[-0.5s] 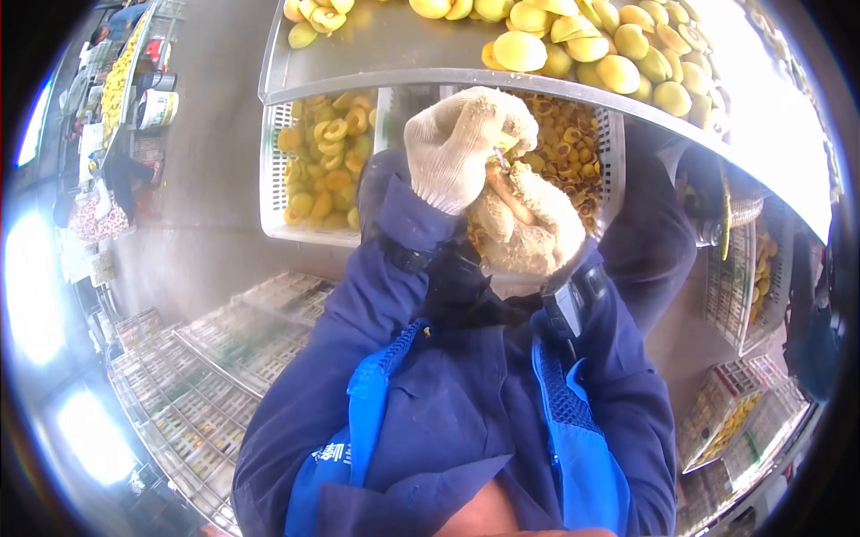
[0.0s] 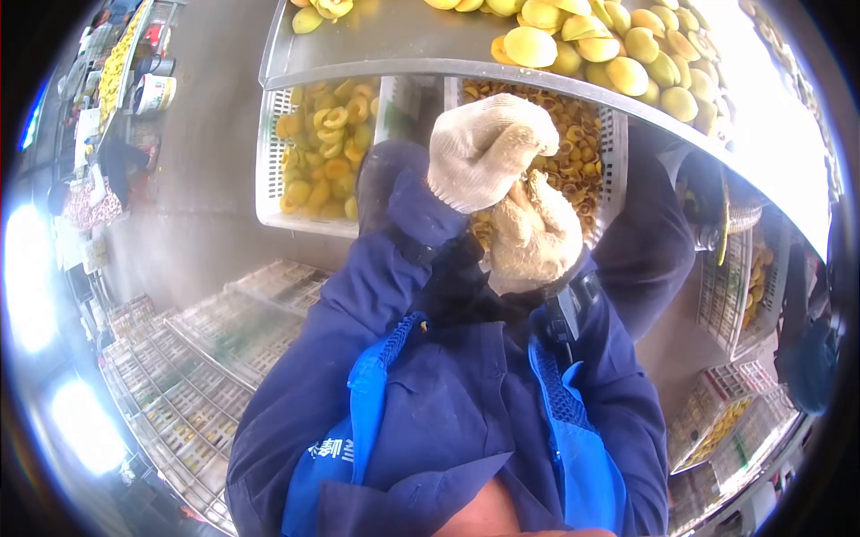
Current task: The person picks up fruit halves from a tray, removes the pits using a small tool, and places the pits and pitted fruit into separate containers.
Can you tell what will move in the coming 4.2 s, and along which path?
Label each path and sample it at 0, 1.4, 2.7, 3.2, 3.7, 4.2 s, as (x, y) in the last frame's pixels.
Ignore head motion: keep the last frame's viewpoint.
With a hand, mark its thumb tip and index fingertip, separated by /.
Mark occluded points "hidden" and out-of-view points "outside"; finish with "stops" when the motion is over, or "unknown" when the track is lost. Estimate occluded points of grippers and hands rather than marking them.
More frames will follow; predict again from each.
small metal pitting tool: hidden (537, 155) (462, 149) (439, 168) (486, 185) hidden
yellow peach half: hidden outside (463, 127) (441, 130) (491, 155) (592, 248)
left hand: (535, 121)/(545, 144) (364, 23)/(366, 18) (459, 101)/(470, 103) (426, 95)/(452, 108) (494, 122)/(511, 137) (625, 219)/(620, 235)
right hand: (536, 175)/(500, 178) (544, 170)/(528, 190) (466, 172)/(455, 197) (446, 178)/(434, 213) (479, 194)/(477, 204) (545, 288)/(551, 237)

